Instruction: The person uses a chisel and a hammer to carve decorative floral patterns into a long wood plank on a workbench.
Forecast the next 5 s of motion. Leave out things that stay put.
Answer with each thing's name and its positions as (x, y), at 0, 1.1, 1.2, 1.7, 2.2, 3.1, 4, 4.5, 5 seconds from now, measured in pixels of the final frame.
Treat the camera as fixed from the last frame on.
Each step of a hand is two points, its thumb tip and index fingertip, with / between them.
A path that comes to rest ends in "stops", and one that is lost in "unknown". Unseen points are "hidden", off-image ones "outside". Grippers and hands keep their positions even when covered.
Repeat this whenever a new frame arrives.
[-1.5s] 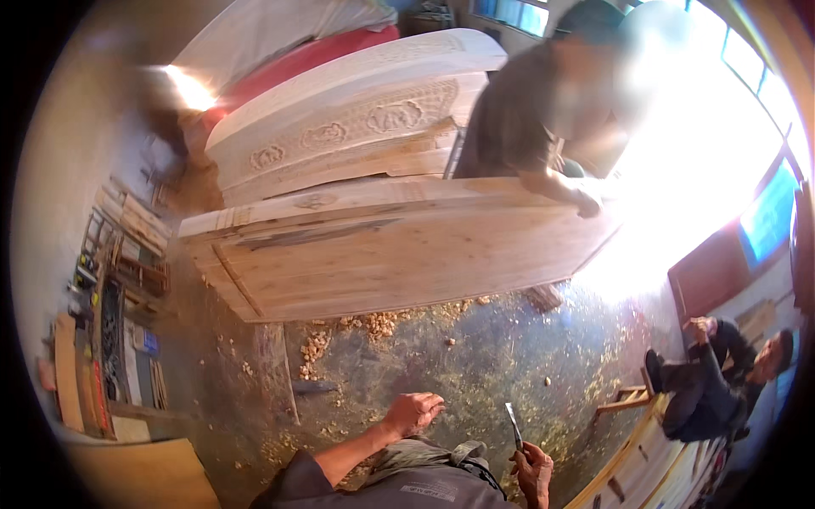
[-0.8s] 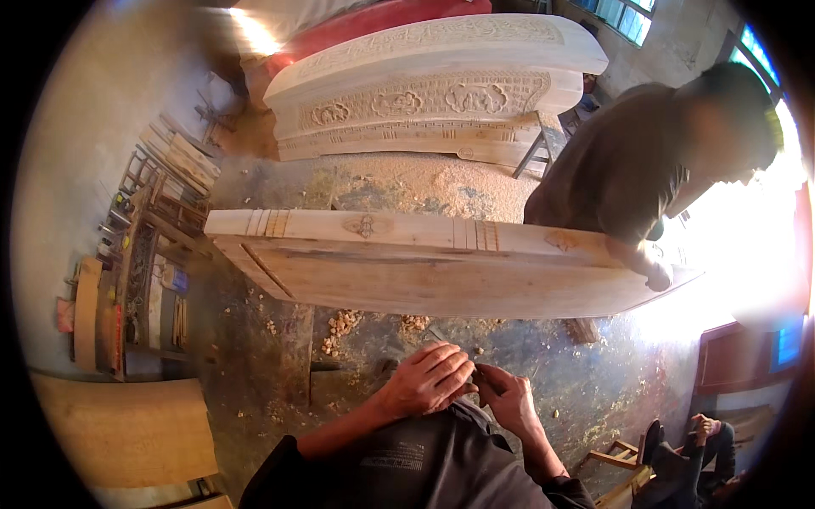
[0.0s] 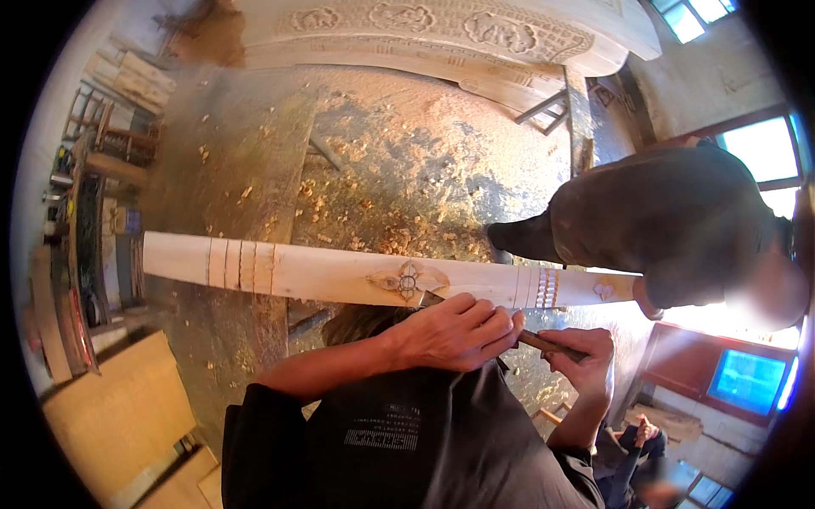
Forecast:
wood-handled chisel: (507, 331) (501, 296) (501, 295) (502, 296) (506, 292) (502, 294) (508, 267) (510, 290) (501, 299)
left hand: (490, 335)/(515, 314) (513, 308)/(533, 277) (514, 308)/(534, 277) (517, 308)/(532, 277) (523, 308)/(525, 280) (521, 311)/(523, 281) (507, 282)/(522, 243) (507, 305)/(530, 271) (502, 312)/(519, 281)
right hand: (545, 356)/(540, 332) (552, 306)/(540, 291) (554, 308)/(541, 292) (554, 304)/(543, 291) (651, 261)/(580, 261) (647, 248)/(583, 252) (653, 198)/(586, 206) (614, 277)/(568, 271) (548, 310)/(543, 294)

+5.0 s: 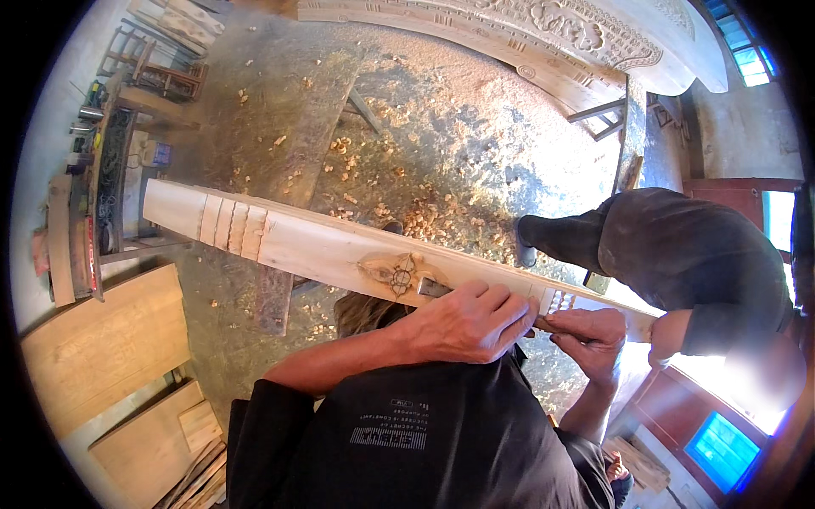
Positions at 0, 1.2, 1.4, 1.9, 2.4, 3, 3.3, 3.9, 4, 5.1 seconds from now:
wood-handled chisel: (507, 313) (508, 320) (505, 320) (504, 321) (501, 326) (501, 324) (508, 333) (510, 313) (510, 311) (515, 297)
left hand: (504, 327)/(529, 300) (511, 333)/(530, 311) (510, 334)/(529, 312) (507, 335)/(523, 313) (501, 340)/(520, 319) (502, 339)/(521, 319) (501, 340)/(538, 320) (521, 328)/(538, 303) (523, 328)/(537, 302) (525, 314)/(530, 293)
right hand: (553, 337)/(552, 318) (663, 346)/(592, 312) (670, 345)/(599, 312) (661, 343)/(587, 313) (657, 359)/(584, 321) (663, 358)/(600, 322) (601, 370)/(572, 331) (561, 337)/(559, 312) (562, 332)/(560, 309) (679, 291)/(606, 262)

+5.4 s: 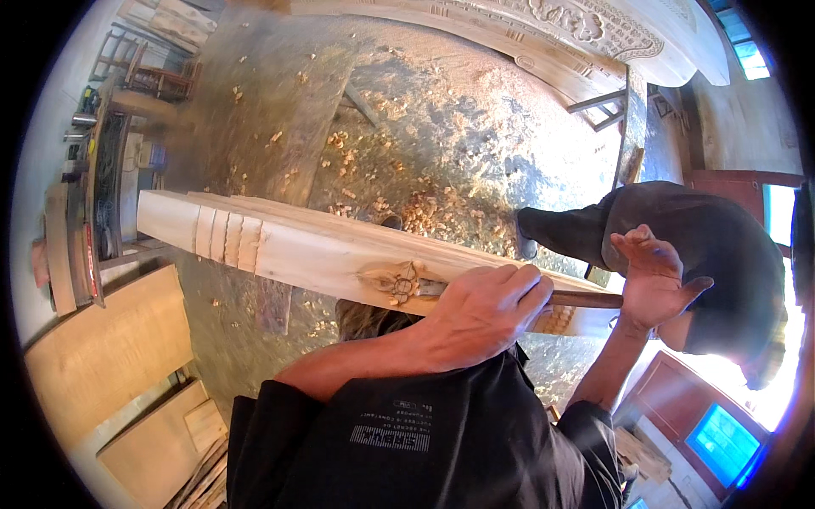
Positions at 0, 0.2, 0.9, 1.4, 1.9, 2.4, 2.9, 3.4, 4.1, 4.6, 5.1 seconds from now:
wood-handled chisel: (521, 294) (523, 288) (523, 283) (528, 324) (516, 321) (614, 215) (607, 216) (625, 228) (498, 348) (503, 338) (501, 326)
left hand: (530, 311)/(542, 285) (530, 305)/(545, 277) (525, 297)/(545, 264) (517, 330)/(555, 306) (511, 336)/(545, 305) (360, 293)/(348, 260) (357, 259)/(352, 227) (362, 279)/(367, 243) (485, 365)/(523, 355) (488, 346)/(527, 330) (490, 334)/(531, 317)
right hand: (708, 285)/(650, 245) (707, 261)/(643, 228) (711, 234)/(662, 201) (685, 272)/(627, 271) (562, 352)/(562, 322) (609, 279)/(607, 263) (602, 277)/(604, 262) (613, 281)/(613, 268) (544, 384)/(534, 368) (539, 367)/(543, 349) (542, 352)/(542, 336)

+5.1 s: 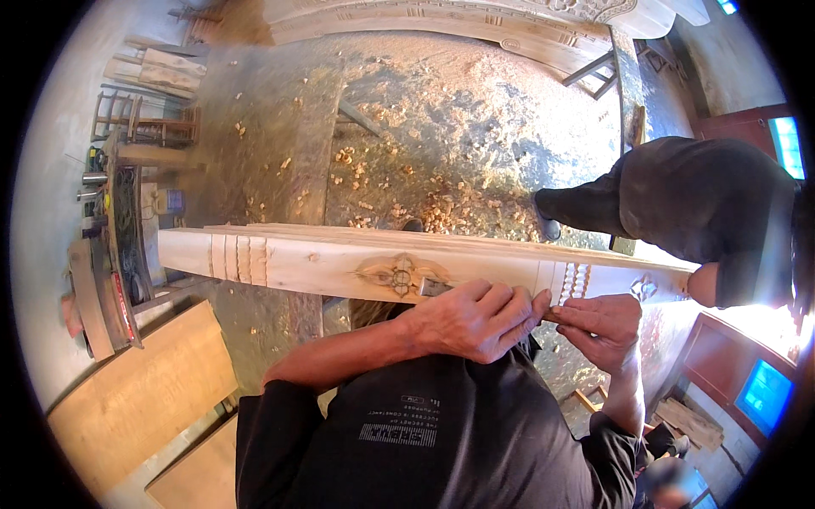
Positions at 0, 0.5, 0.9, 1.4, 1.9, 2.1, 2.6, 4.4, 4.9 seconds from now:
wood-handled chisel: (514, 307) (513, 308) (521, 317) (517, 310) (517, 312) (513, 313) (515, 329) (544, 345) (625, 358)
left hand: (504, 316)/(542, 292) (507, 318)/(542, 291) (514, 326)/(540, 298) (509, 319)/(535, 295) (505, 323)/(532, 297) (502, 325)/(528, 298) (503, 329)/(539, 317) (530, 346)/(561, 331) (410, 322)/(409, 300)
right hand: (561, 327)/(558, 311) (563, 326)/(558, 312) (625, 345)/(602, 300) (677, 330)/(597, 290) (697, 322)/(629, 276) (692, 332)/(619, 284) (653, 342)/(599, 319) (585, 385)/(584, 352) (670, 386)/(662, 371)

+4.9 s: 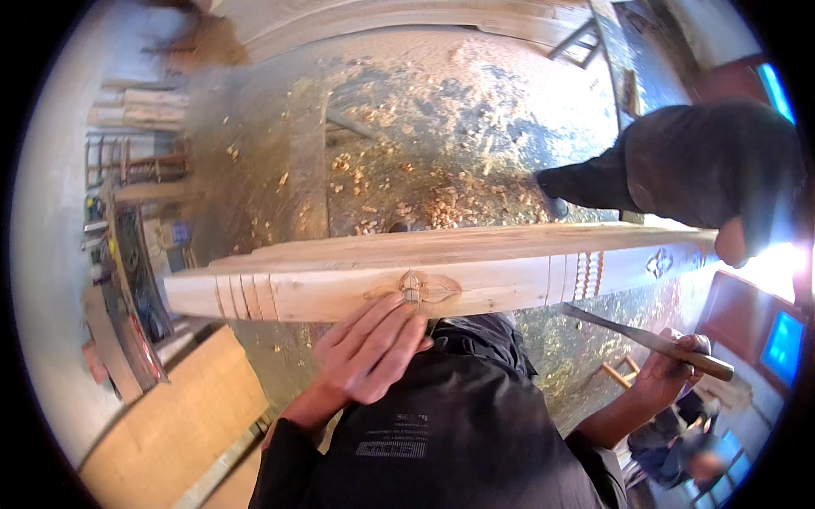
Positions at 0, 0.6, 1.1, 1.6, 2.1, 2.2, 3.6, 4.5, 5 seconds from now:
wood-handled chisel: (647, 340) (368, 346) (291, 285) (292, 286) (287, 284) (291, 290) (285, 299) (447, 467) (424, 413)
left hand: (426, 336)/(421, 316) (193, 243)/(265, 243) (135, 251)/(236, 239) (140, 257)/(248, 248) (96, 245)/(216, 227) (99, 265)/(221, 244) (89, 231)/(175, 206) (362, 405)/(401, 409) (410, 401)/(454, 412)
right hand: (694, 364)/(685, 349) (322, 350)/(359, 311) (244, 308)/(241, 276) (246, 303)/(251, 284) (246, 305)/(242, 269) (245, 308)/(240, 271) (257, 312)/(252, 271) outside/(457, 447) (436, 495)/(442, 464)

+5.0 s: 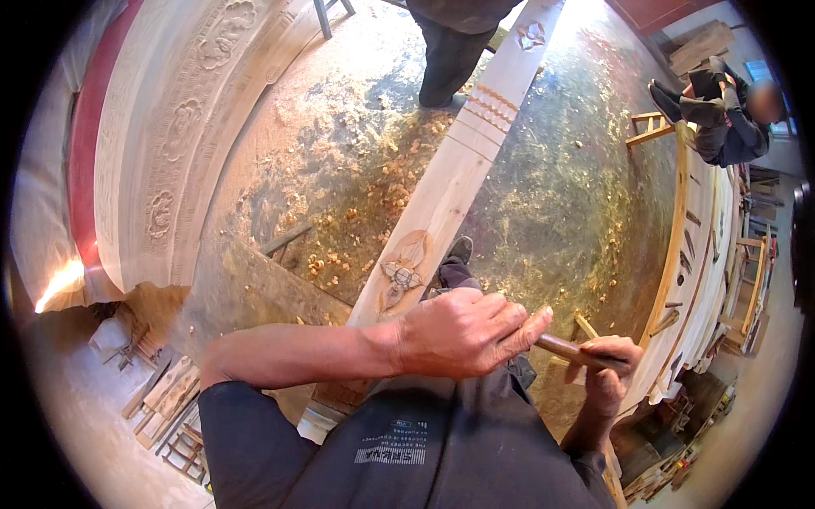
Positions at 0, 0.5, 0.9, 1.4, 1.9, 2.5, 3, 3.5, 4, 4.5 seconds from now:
wood-handled chisel: (525, 335) (517, 321) (514, 315) (518, 306) (516, 302) (516, 296) (506, 327) (483, 347) stops
left hand: (505, 340)/(541, 308) (512, 330)/(541, 301) (512, 327)/(540, 298) (515, 318)/(537, 291) (516, 316)/(539, 286) (519, 307)/(537, 280) (506, 342)/(538, 317) (485, 361)/(520, 341) (492, 371)/(510, 345) (498, 369)/(496, 354)
right hand: (610, 377)/(590, 350) (568, 349)/(564, 325) (569, 343)/(563, 316) (612, 319)/(587, 293) (701, 290)/(606, 270) (704, 289)/(612, 264) (548, 377)/(567, 340) (532, 386)/(526, 366) (527, 390)/(522, 370) (529, 392)/(520, 375)

